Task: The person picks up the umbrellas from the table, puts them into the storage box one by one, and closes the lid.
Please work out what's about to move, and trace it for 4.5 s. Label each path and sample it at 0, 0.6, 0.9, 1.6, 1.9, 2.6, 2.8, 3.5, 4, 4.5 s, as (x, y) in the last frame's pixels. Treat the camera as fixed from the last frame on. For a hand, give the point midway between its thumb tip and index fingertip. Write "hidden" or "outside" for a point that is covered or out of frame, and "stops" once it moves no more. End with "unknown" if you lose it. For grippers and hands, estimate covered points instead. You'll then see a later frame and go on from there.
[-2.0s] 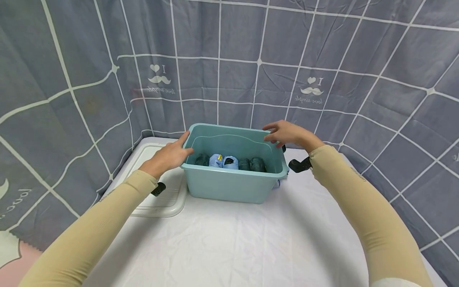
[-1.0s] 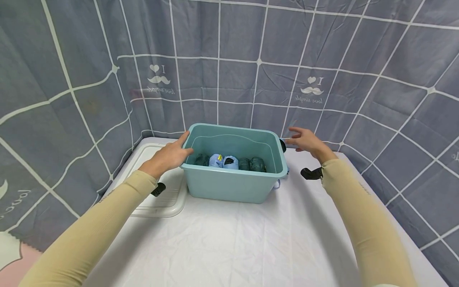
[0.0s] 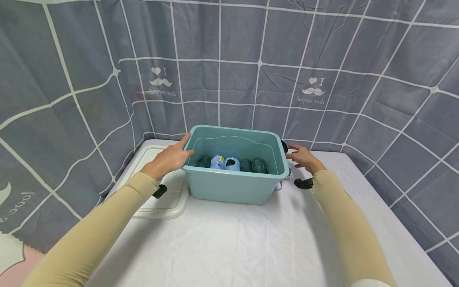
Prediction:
light blue folded umbrella with black lining: (288, 161) (288, 161) (287, 160) (287, 159) (288, 158) (291, 150) (293, 146) (294, 133) (284, 129) (268, 132)
right hand: (284, 150) (282, 155) (281, 156) (280, 155) (281, 154) (292, 148) (295, 144) (296, 129) (284, 125) (268, 127)

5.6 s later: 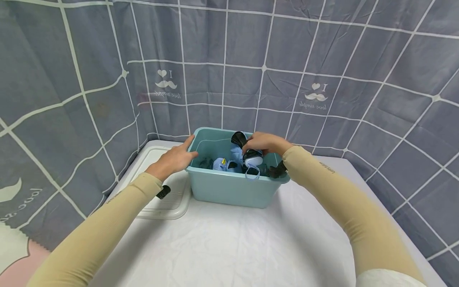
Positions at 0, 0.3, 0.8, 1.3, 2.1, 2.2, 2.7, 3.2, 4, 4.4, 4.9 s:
light blue folded umbrella with black lining: (245, 151) (243, 155) (239, 158) (236, 158) (248, 161) stops
left hand: (192, 142) (192, 142) (193, 142) (193, 142) (192, 142) (192, 142) (193, 142) (193, 142) (185, 136) (174, 146) (164, 163)
right hand: (240, 152) (237, 155) (232, 159) (236, 162) (259, 148) (263, 148) (273, 146) (276, 151) stops

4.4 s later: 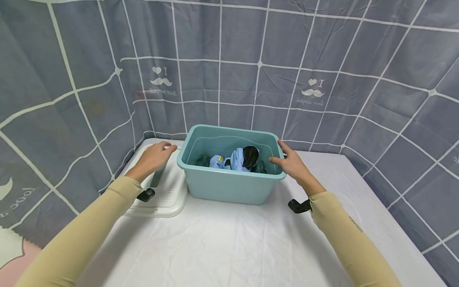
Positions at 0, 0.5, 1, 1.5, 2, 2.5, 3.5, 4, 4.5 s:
white box lid with grey handle: (155, 176) (155, 176) (155, 176) (158, 174) (154, 160) (150, 142) (171, 119) (191, 121) (210, 131)
left hand: (170, 144) (160, 161) (158, 168) (157, 167) (154, 152) (149, 134) (170, 110) (190, 114) (205, 124)

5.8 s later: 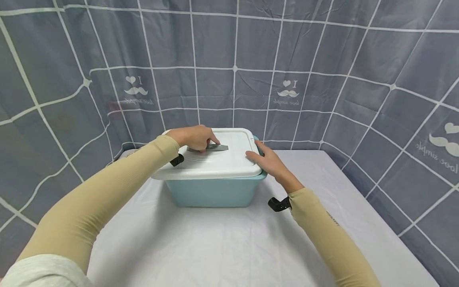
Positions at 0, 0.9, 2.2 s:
left hand: (208, 146) (171, 141) (177, 142)

